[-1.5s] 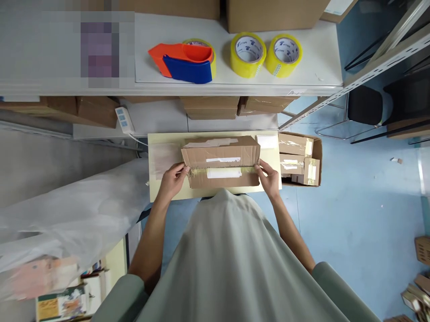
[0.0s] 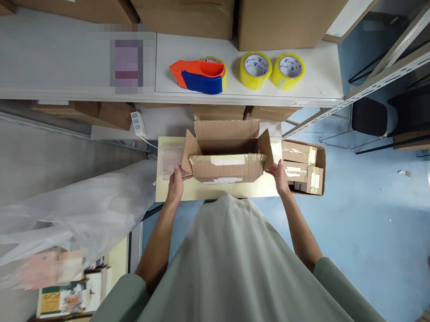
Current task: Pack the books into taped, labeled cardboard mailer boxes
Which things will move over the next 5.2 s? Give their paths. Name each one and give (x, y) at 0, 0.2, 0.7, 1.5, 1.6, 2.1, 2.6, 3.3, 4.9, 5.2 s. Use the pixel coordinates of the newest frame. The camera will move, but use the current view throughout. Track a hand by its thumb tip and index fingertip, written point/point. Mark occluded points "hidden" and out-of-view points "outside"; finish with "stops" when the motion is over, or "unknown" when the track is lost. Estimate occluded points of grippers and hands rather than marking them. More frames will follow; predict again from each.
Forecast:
brown cardboard mailer box with white labels: (227, 157) (229, 164) (230, 164) (230, 169) (230, 168) (227, 158) (229, 160) (226, 164) stops
thin book in translucent white wrapping: (172, 158) (172, 158) (172, 158) (172, 158) (172, 158) (172, 158) (172, 158) (172, 158) (168, 159) (147, 153)
left hand: (174, 163)/(189, 165) (179, 169)/(195, 170) (200, 166)/(201, 159) (212, 189)/(209, 177) (210, 189)/(210, 179) (211, 183)/(211, 183) (210, 182)/(211, 183) (173, 174)/(173, 166) (162, 167)/(160, 163) (139, 162)/(133, 157)
right hand: (282, 159)/(261, 164) (276, 164)/(260, 171) (271, 155)/(268, 150) (254, 157)/(250, 146) (253, 150)/(251, 143) (250, 138)/(247, 135) (251, 144)/(249, 144) (231, 164)/(232, 158) (223, 173)/(224, 168) (237, 164)/(237, 159)

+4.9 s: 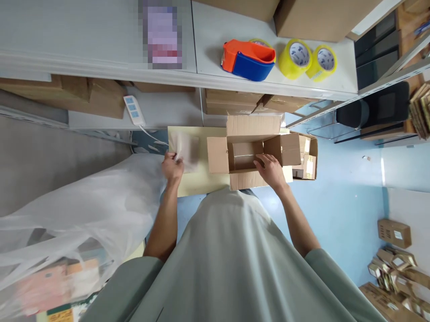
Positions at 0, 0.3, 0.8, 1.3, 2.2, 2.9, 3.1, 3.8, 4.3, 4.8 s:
thin book in translucent white wrapping: (186, 150) (182, 142) (280, 131) (267, 149) (258, 157) (280, 148) stops
left hand: (180, 159)/(176, 155) (170, 153)/(162, 146) (249, 139)/(252, 135) (246, 150)/(253, 146) (243, 157)/(248, 153) (211, 162)/(205, 157) (221, 163)/(218, 158) (228, 183)/(239, 166) (231, 160)/(218, 144) (234, 131)/(221, 116)
right hand: (256, 161)/(253, 157) (269, 152)/(265, 147) (295, 135)/(299, 111) (263, 148)/(256, 145) (257, 153)/(251, 154) (298, 153)/(297, 150) (296, 156)/(292, 153) (280, 176)/(273, 161) (279, 155)/(279, 143) (283, 123)/(282, 111)

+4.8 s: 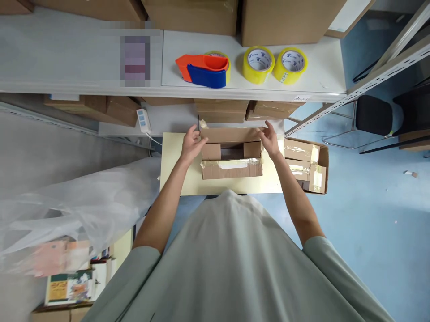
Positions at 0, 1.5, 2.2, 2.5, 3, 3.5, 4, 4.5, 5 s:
brown cardboard mailer box with white labels: (231, 154) (226, 161) stops
orange and blue tape dispenser: (204, 70) (204, 70) (204, 70) (204, 70) (207, 69) (196, 130) (206, 159) (201, 177) (179, 161)
left hand: (209, 137)/(199, 123) (199, 156)/(196, 160) (196, 154)/(193, 151) (188, 126)/(189, 121) (162, 114)/(167, 109) (138, 139)/(142, 127) (153, 155)/(168, 156) (175, 167)/(185, 170) (179, 159)/(184, 163)
right hand: (257, 128)/(261, 117) (253, 157)/(253, 157) (236, 147)/(235, 140) (209, 99)/(208, 86) (197, 80)/(209, 66) (191, 147)/(204, 126) (206, 172)/(211, 152) (193, 182)/(217, 180) (162, 164)/(197, 165)

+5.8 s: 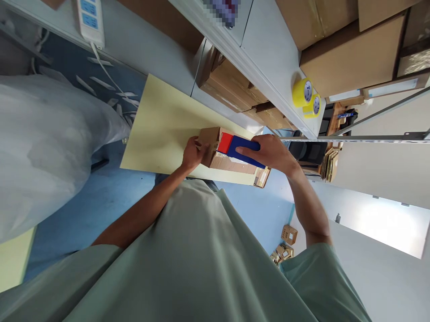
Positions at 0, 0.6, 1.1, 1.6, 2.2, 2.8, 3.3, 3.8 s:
brown cardboard mailer box with white labels: (225, 152) (228, 152) (230, 151) (236, 152) (234, 152) (233, 151) stops
orange and blue tape dispenser: (240, 148) (245, 152) (249, 156) (241, 155) (271, 163) (279, 165) (263, 162) (256, 162)
left hand: (207, 145)/(201, 138) (216, 153)/(219, 146) (216, 155)/(218, 144) (217, 143)/(210, 143) (208, 141)/(204, 141) (207, 139)/(203, 140) (205, 139)/(199, 138) (204, 139)/(198, 138)
right hand: (236, 146)/(250, 154) (241, 150)/(256, 158) (246, 156)/(257, 160) (241, 155)/(246, 153) (270, 165)/(274, 167) (279, 166)/(279, 168) (262, 163)/(263, 163) (253, 163)/(252, 164)

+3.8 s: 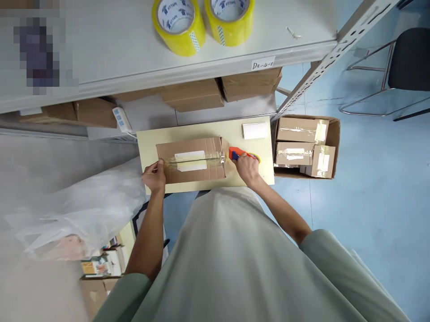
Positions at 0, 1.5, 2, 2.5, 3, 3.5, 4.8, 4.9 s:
brown cardboard mailer box with white labels: (191, 160) (166, 168) (176, 164) stops
orange and blue tape dispenser: (241, 157) (222, 175) (230, 181) (238, 187) (237, 189) (246, 198) (243, 200) (247, 197)
left hand: (160, 161)/(160, 162) (163, 182)/(165, 179) (163, 182)/(163, 175) (190, 182)/(185, 173) (213, 195)/(214, 189) (226, 212)/(230, 207) (219, 202)/(219, 202) (214, 199)/(214, 199)
right hand: (234, 160)/(238, 160) (217, 174)/(222, 176) unknown

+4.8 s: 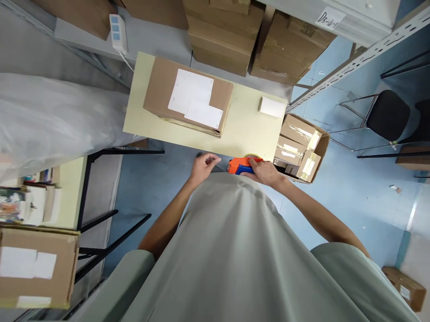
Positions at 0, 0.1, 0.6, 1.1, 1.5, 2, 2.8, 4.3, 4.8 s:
brown cardboard mailer box with white labels: (189, 98) (189, 98) (189, 98) (189, 98) (189, 98) (192, 95) (203, 99) (198, 99) (196, 103)
orange and blue tape dispenser: (243, 165) (248, 164) (240, 149) (238, 140) (238, 144) (242, 142) (225, 149) (250, 122) (212, 139)
left hand: (218, 158)/(217, 161) (214, 155)/(212, 157) (207, 140)/(206, 141) (206, 130)/(205, 132) (212, 138)/(208, 138) (223, 116)/(221, 123) (215, 124)/(208, 124) (206, 129)/(199, 123) unknown
right hand: (241, 173)/(249, 162) (243, 171)/(252, 160) (237, 155)/(247, 145) (233, 146)/(244, 138) (233, 149)/(240, 145) (236, 148)/(242, 143) (223, 157)/(226, 151) (250, 128)/(251, 121) (219, 143)/(211, 142)

